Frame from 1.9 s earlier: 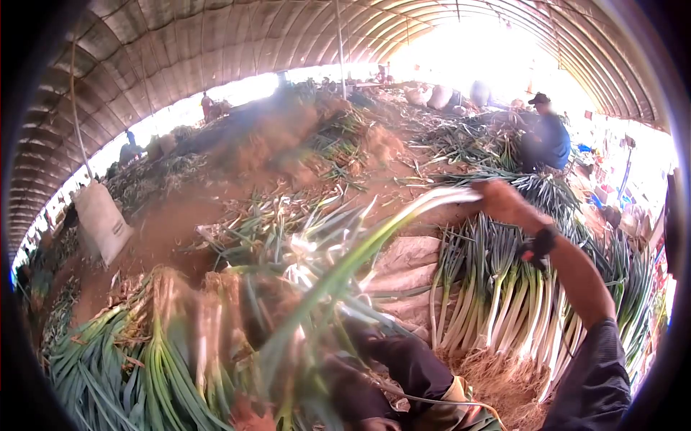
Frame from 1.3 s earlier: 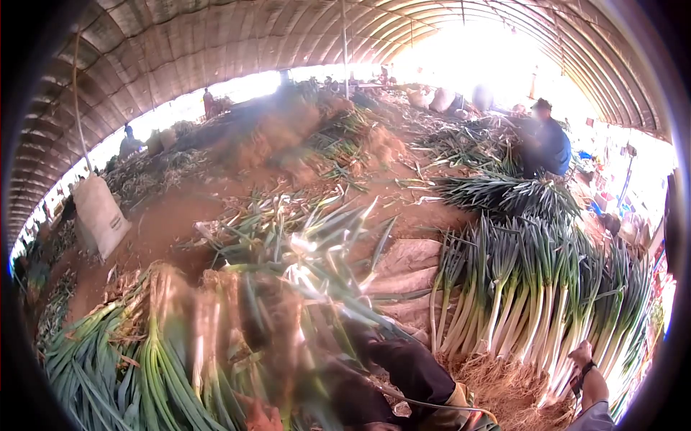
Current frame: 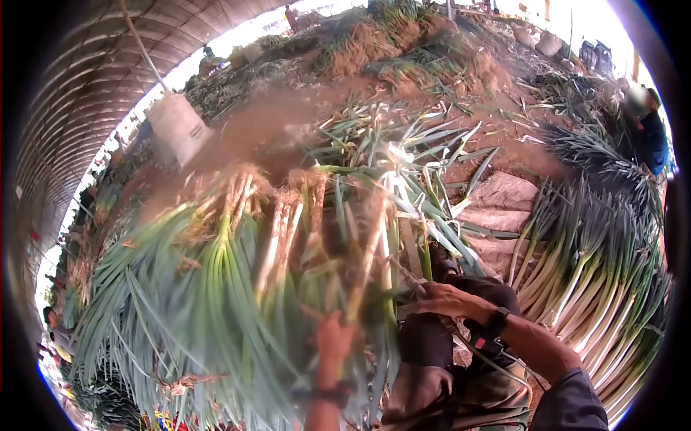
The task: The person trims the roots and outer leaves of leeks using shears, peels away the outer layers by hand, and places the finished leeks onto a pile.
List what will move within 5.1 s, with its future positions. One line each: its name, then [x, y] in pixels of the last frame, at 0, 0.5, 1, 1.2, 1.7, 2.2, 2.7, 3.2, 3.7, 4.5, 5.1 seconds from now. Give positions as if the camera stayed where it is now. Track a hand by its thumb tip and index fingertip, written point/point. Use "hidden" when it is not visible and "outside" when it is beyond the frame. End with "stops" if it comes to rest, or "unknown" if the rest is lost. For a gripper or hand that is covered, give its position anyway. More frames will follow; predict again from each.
bunch of leeks: [353, 302] [347, 292] [351, 297] [355, 297] [356, 296] [353, 293] [353, 292] [353, 292] [350, 297] [371, 294] [374, 291]
shears: [416, 288] [401, 298] [390, 326] [388, 317] [381, 282] [374, 268] [372, 264] [371, 255] [409, 327] [427, 287] [423, 288]
left hand: [355, 322]/[341, 316] [348, 302]/[337, 293] [351, 306]/[340, 297] [356, 308]/[345, 300] [362, 306]/[350, 303] [364, 307]/[348, 300] [361, 308]/[348, 302] [362, 307]/[347, 304] [359, 310]/[340, 302] [382, 312]/[373, 295] [394, 305]/[375, 292]
right hand: [414, 311]/[416, 298] [408, 326]/[422, 305] [397, 357]/[411, 331] [394, 343]/[411, 320] [387, 300]/[402, 283] [379, 290]/[380, 271] [382, 273]/[389, 266] [379, 263]/[375, 255] [427, 349]/[423, 319] [431, 308]/[450, 289] [431, 308]/[449, 288]

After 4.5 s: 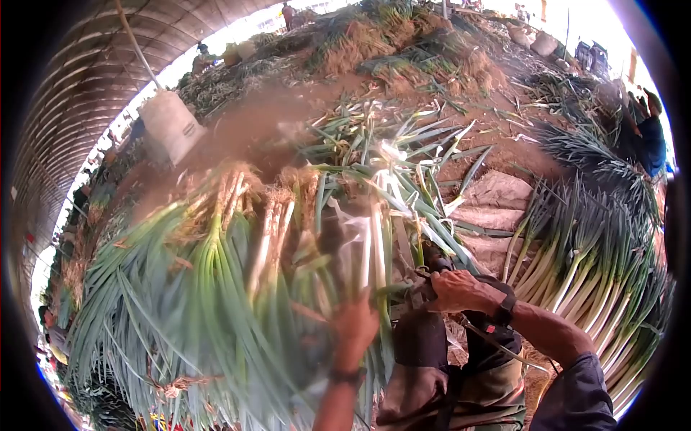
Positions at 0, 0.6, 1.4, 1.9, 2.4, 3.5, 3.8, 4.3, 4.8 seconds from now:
bunch of leeks: [364, 293] [367, 290] [372, 285] [353, 290] [364, 323] [349, 361] [349, 362] [370, 373] [359, 386]
peeled outer leek leaves: hidden hidden hidden hidden hidden [438, 228] [399, 262] [394, 255] [428, 222]
left hand: [375, 311]/[366, 295] [388, 304]/[368, 292] [385, 293]/[368, 291] [369, 313]/[354, 306] [375, 345]/[366, 332] [331, 395]/[344, 388] [350, 389]/[352, 379] [381, 392]/[368, 391] [342, 404]/[356, 404]
right hand: [426, 308]/[445, 288] [425, 307]/[443, 287] [426, 306]/[442, 287] [403, 260]/[406, 224] [384, 238]/[375, 201] [445, 156]/[441, 152] [385, 200]/[377, 196] [386, 185]/[392, 195] [433, 142]/[433, 153]

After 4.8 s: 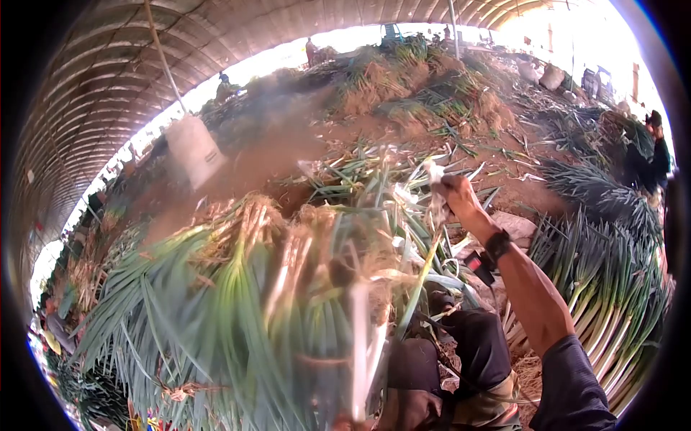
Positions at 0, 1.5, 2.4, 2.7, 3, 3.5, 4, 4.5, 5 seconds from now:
bunch of leeks: [361, 404] [323, 404] [331, 411] [338, 415] [326, 420] [310, 387] [347, 360] [434, 280] [643, 200]
peeled outer leek leaves: [429, 259] [383, 323] [396, 312] [378, 321] [389, 174] [363, 283] [370, 263] [377, 243] [377, 243]
left hand: [343, 420]/[356, 420] [321, 417]/[339, 418] [324, 427]/[341, 429] [325, 430]/outside outside [318, 396]/[322, 385] [353, 369]/[351, 347] [348, 380]/[327, 342] [317, 353]/[311, 346]
right hand: [435, 189]/[435, 199] [382, 304]/[370, 299] [401, 279]/[387, 275] [368, 292]/[363, 287] [404, 100]/[405, 98] [375, 267]/[356, 258] [359, 335]/[330, 338] [491, 223]/[490, 217] [656, 259]/[662, 253]

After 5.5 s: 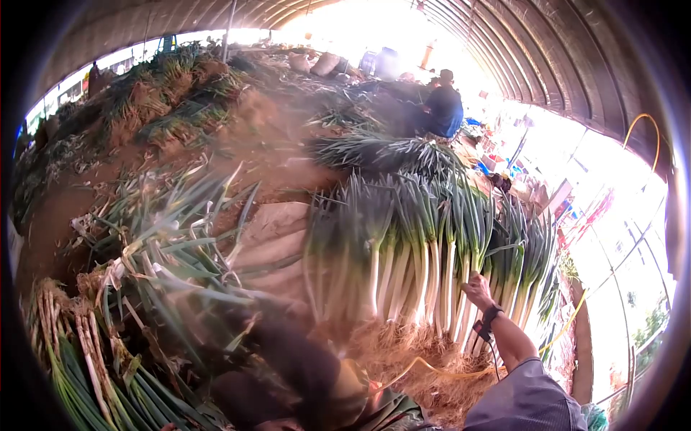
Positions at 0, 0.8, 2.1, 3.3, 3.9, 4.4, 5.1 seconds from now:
bunch of leeks: hidden [147, 393] [162, 391] [169, 389] [164, 380] [163, 379] [177, 388]
shears: hidden [200, 364] [203, 402] [159, 362] [137, 336] [134, 330] [194, 369]
left hand: outside/[171, 427] [164, 422]/[151, 417] [185, 401]/[165, 396] [177, 399]/[163, 390] [175, 388]/[171, 387] [173, 379]/[173, 387] [197, 391]/[178, 383]
right hand: [461, 284]/[470, 282] [216, 371]/[197, 355] [228, 424]/[206, 395] [178, 377]/[163, 350] [152, 346]/[146, 330] [139, 338]/[130, 328] [224, 393]/[196, 355]

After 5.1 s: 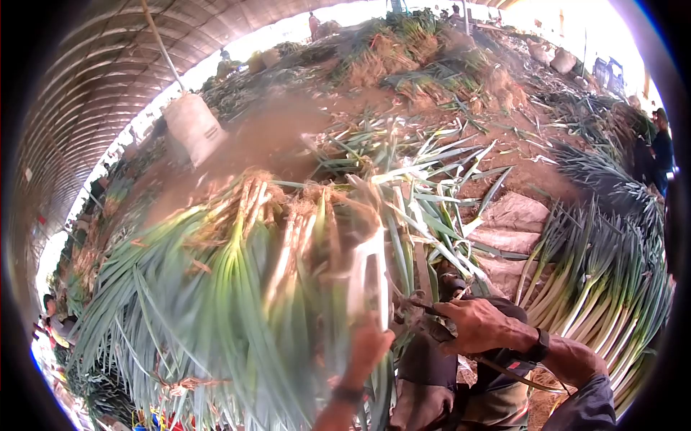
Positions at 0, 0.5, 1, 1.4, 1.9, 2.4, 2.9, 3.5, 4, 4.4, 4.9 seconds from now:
bunch of leeks: [374, 318] [358, 309] [350, 306] [347, 300] [348, 333] [350, 338] [347, 337] [347, 341] [343, 342] [346, 355] [347, 352]
shears: [430, 317] [406, 312] [382, 308] [382, 303] [385, 340] [368, 311] [360, 298] [361, 287] [393, 359] [391, 344] [403, 400]
left hand: [390, 329]/[376, 314] [367, 311]/[355, 302] [344, 303]/[334, 297] [348, 301]/[333, 298] [356, 357]/[337, 344] [360, 359]/[342, 345] [364, 363]/[346, 346] [365, 361]/[345, 345] [355, 363]/[335, 346] [358, 383]/[343, 364] [353, 370]/[343, 360]
right hand: [443, 350]/[439, 306] [422, 345]/[416, 307] [394, 331]/[383, 302] [394, 333]/[389, 303] [400, 365]/[402, 341] [381, 331]/[365, 293] [370, 319]/[376, 299] [374, 302]/[369, 289] [411, 384]/[402, 354] [405, 371]/[401, 341] [425, 419]/[411, 396]

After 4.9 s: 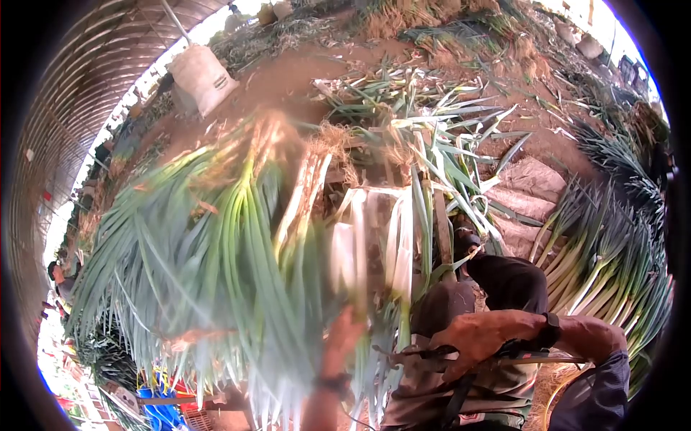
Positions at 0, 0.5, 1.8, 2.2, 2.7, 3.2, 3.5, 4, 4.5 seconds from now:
bunch of leeks: [358, 302] [369, 290] [371, 276] [367, 279] [376, 310] [372, 311] [367, 311] [375, 315] [375, 344]
shears: [423, 357] [457, 264] hidden hidden hidden hidden hidden hidden hidden
left hand: [365, 321]/[355, 310] [379, 302]/[362, 296] [374, 284]/[369, 283] [370, 282]/[366, 277] [342, 375]/[342, 370] [385, 315]/[368, 297] [382, 317]/[354, 305] [382, 330]/[356, 310] [365, 366]/[359, 348]
right hand: [447, 380]/[431, 353] [456, 294]/[466, 263] [406, 236]/[408, 242] [393, 246]/[383, 248] [419, 220]/[418, 226] [371, 279]/[377, 276] [370, 300]/[374, 286] [387, 242]/[389, 214] [416, 181]/[421, 177]

